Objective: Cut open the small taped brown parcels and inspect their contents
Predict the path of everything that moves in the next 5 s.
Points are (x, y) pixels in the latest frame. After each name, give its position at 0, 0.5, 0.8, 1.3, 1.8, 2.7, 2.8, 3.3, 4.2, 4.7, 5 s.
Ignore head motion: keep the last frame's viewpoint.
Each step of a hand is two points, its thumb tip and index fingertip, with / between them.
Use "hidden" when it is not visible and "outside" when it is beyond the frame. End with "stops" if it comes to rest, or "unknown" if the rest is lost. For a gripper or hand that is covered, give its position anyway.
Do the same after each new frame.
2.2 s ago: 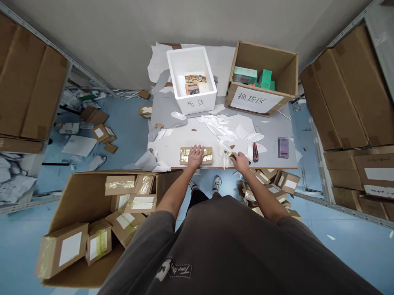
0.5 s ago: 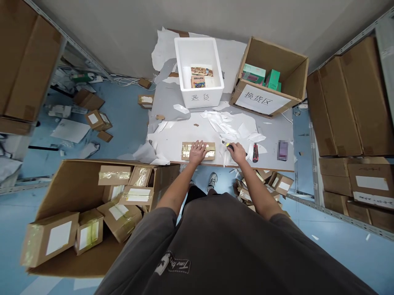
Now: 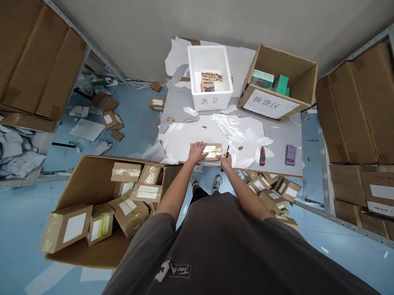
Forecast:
yellow and black utility knife: (226, 155) (220, 140) (219, 151) (227, 152) (223, 153) (231, 163) (230, 161) (226, 154) (225, 150) (226, 154) (223, 153)
left hand: (207, 153)/(206, 144) (201, 156)/(202, 149) (202, 162)/(210, 158) (207, 159)/(211, 152) (207, 160)/(211, 146) (212, 152)/(213, 142) (212, 152)/(213, 142) (212, 150)/(213, 144) stops
right hand: (216, 154)/(222, 155) (211, 140)/(217, 141) (210, 154)/(218, 152) (223, 143)/(225, 148) (220, 154)/(221, 155) (227, 156)/(228, 162) (228, 154)/(227, 161) (223, 156)/(223, 153) (225, 152)/(224, 150) (224, 156)/(225, 153) (221, 158)/(223, 153)

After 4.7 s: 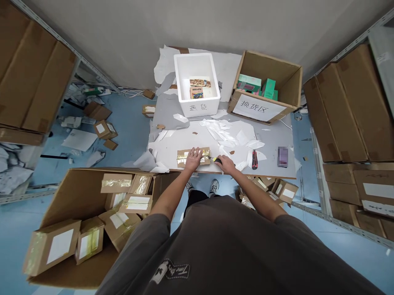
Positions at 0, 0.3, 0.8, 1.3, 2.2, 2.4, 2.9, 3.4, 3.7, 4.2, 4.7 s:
small taped brown parcel: (193, 157) (194, 157) (195, 157) (193, 157) (194, 158) (189, 159) (181, 156) (181, 157) (179, 157) (184, 155) (183, 153)
yellow and black utility knife: (217, 161) (214, 160) (243, 152) (221, 157) (231, 160) stops
left hand: (202, 157)/(203, 151) (202, 156)/(203, 151) (202, 157)/(202, 152) (203, 156)/(203, 151) (195, 149)/(195, 150) (174, 146)/(176, 147) (173, 161)/(177, 160) (180, 173)/(179, 167) (180, 175)/(177, 158) (183, 173)/(173, 156) (185, 171)/(172, 155)
right hand: (215, 162)/(216, 160) (212, 164)/(214, 159) (236, 154)/(237, 154) (220, 158)/(221, 157) (204, 157)/(211, 154) (196, 149)/(203, 149) (178, 154)/(185, 141) (189, 154)/(201, 145) (181, 157)/(182, 150) (175, 161)/(187, 152) (173, 157)/(184, 151)

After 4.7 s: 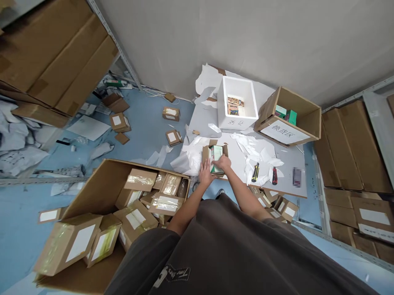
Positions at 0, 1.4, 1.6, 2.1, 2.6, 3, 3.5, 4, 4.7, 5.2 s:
green product box with pink picture: (217, 155) (263, 153) (266, 154) (276, 156) (271, 154) (267, 162) (250, 161) (253, 161) (252, 163) (250, 164)
left hand: (219, 176)/(209, 159) (252, 163)/(243, 156) (257, 163)/(245, 152) (262, 167)/(250, 149) (261, 166)/(250, 149) (255, 165)/(249, 147) (246, 163)/(247, 157) (247, 156)/(249, 151) (247, 170)/(248, 157) (246, 170)/(248, 159)
right hand: (211, 161)/(220, 157) (252, 156)/(252, 146) (256, 155)/(257, 147) (267, 158)/(264, 148) (263, 156)/(264, 147) (260, 163)/(258, 149) (243, 165)/(244, 156) (247, 167)/(248, 155) (252, 164)/(251, 155) (248, 168)/(248, 162)

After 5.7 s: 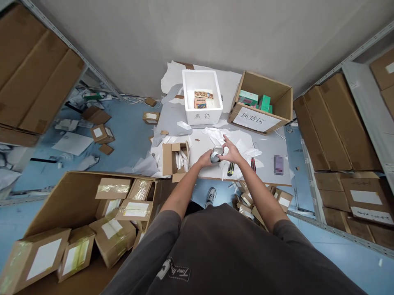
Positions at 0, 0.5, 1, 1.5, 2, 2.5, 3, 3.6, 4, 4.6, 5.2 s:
light blue bottle: (217, 153) (225, 143) (225, 139) (227, 141) (229, 141) (228, 142) (228, 142) (227, 148) (229, 152) (225, 154) (221, 157)
right hand: (217, 157)/(222, 151) (231, 132)/(240, 132) (226, 150)/(229, 127) (225, 158)/(231, 128) (224, 157)/(234, 128) (225, 157)/(232, 129) (227, 159)/(233, 129) (228, 157)/(230, 133) (227, 153)/(234, 137) (221, 155)/(230, 145) (217, 163)/(223, 151)

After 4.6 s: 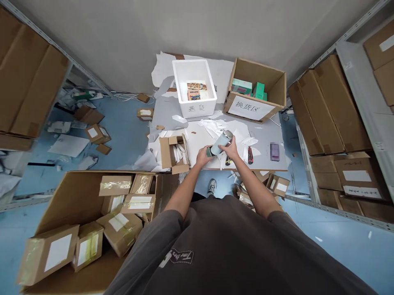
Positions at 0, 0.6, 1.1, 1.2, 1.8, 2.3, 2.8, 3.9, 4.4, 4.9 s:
light blue bottle: (221, 143) (218, 147) (216, 149) (215, 150) hidden hidden hidden hidden hidden hidden
left hand: (213, 158)/(211, 146) (214, 151)/(210, 137) (218, 154)/(214, 145) (218, 156)/(214, 146) (212, 150)/(208, 146) (211, 156)/(212, 150) (212, 159)/(213, 153) (215, 158)/(212, 147) (213, 155)/(214, 153) (213, 157)/(213, 154)
right hand: (217, 145)/(225, 134) (214, 152)/(219, 141) (216, 158)/(217, 145) (216, 158)/(216, 146) (215, 157)/(215, 147) (217, 156)/(218, 147) (215, 156)/(214, 153) (210, 157)/(212, 148) (214, 158)/(214, 148) (214, 157)/(213, 155)

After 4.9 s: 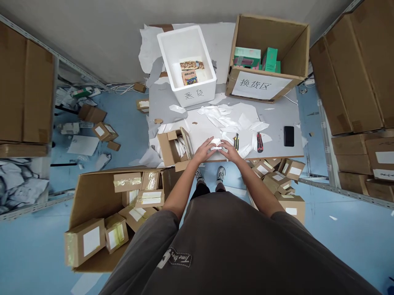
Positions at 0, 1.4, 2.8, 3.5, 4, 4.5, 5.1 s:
small taped brown parcel: (175, 148) hidden (183, 149) (193, 142) (260, 138) (298, 174) (269, 170)
green product box with pink picture: (216, 144) (248, 86) (254, 59) stops
left hand: (217, 151)/(217, 147) (244, 91)/(240, 69) (175, 140)/(171, 127) (182, 165)/(185, 164) (258, 169)/(261, 168) (317, 194)/(333, 187) (301, 157)/(310, 133)
right hand: (218, 151)/(217, 148) (250, 86)/(254, 74) (180, 129)/(178, 110) (192, 163)/(190, 154) (272, 173)/(281, 162) (336, 202)/(367, 195) (330, 166)/(362, 149)

